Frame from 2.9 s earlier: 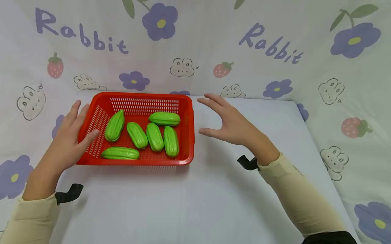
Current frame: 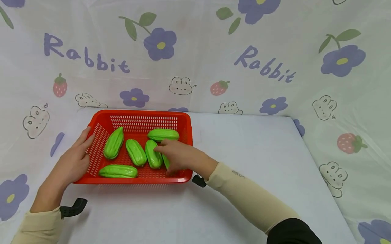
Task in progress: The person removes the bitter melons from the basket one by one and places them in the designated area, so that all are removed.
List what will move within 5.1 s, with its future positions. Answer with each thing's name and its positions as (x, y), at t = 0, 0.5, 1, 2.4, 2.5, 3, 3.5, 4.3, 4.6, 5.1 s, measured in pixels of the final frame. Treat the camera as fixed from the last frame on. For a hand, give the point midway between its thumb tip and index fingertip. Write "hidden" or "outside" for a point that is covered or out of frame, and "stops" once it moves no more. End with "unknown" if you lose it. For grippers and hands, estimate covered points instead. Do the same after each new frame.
green bitter melon: (167, 160) (166, 160) (164, 161) (164, 146) (166, 143) (175, 134) (188, 127) (204, 124) (207, 126) (208, 131)
right hand: (166, 160) (166, 159) (165, 160) (165, 144) (167, 142) (175, 134) (187, 128) (202, 125) (204, 128) (205, 132)

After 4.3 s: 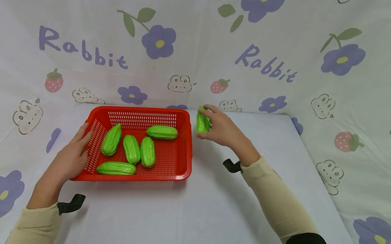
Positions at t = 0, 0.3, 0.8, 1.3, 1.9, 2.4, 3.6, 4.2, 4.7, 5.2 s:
green bitter melon: (203, 122) (205, 124) (207, 129) (207, 136) (206, 140) (206, 136) stops
right hand: (201, 123) (203, 125) (204, 130) (205, 134) (203, 136) (205, 133) (183, 117) (171, 119) (168, 123) (164, 127)

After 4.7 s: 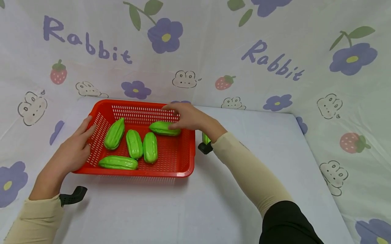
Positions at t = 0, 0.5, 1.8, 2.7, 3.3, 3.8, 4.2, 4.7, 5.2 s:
green bitter melon: (165, 128) (165, 128) (163, 131) (163, 133) (164, 133) (161, 130) (162, 127) (168, 121) (174, 118)
right hand: (172, 119) (168, 123) (167, 130) (166, 133) (166, 134) (164, 130) (164, 128) (169, 123) (175, 119)

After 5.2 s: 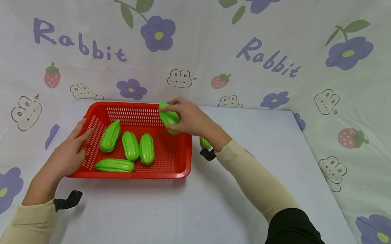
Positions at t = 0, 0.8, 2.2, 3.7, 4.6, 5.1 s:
green bitter melon: (170, 119) (180, 114) (208, 112) (223, 124) (225, 132) (225, 133)
right hand: (170, 120) (180, 115) (206, 111) (220, 121) (222, 129) (222, 129)

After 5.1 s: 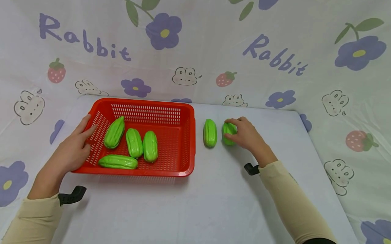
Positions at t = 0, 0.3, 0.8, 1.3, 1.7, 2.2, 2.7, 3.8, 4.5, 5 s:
right hand: (226, 128) (226, 128) (227, 126) (229, 119) (223, 115) (221, 113) (212, 111) (191, 115) (175, 122) (167, 123)

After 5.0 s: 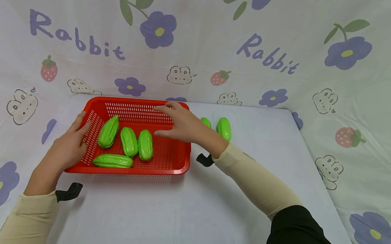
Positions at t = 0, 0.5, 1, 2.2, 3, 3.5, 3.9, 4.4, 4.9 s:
green bitter melon: (145, 145) (145, 145) (145, 145) (145, 145) (146, 144) (146, 143) (146, 141) (148, 133) (149, 128)
right hand: (163, 122) (157, 120) (150, 120) (145, 128) (147, 139) (148, 138) (148, 136) (150, 127) (151, 123)

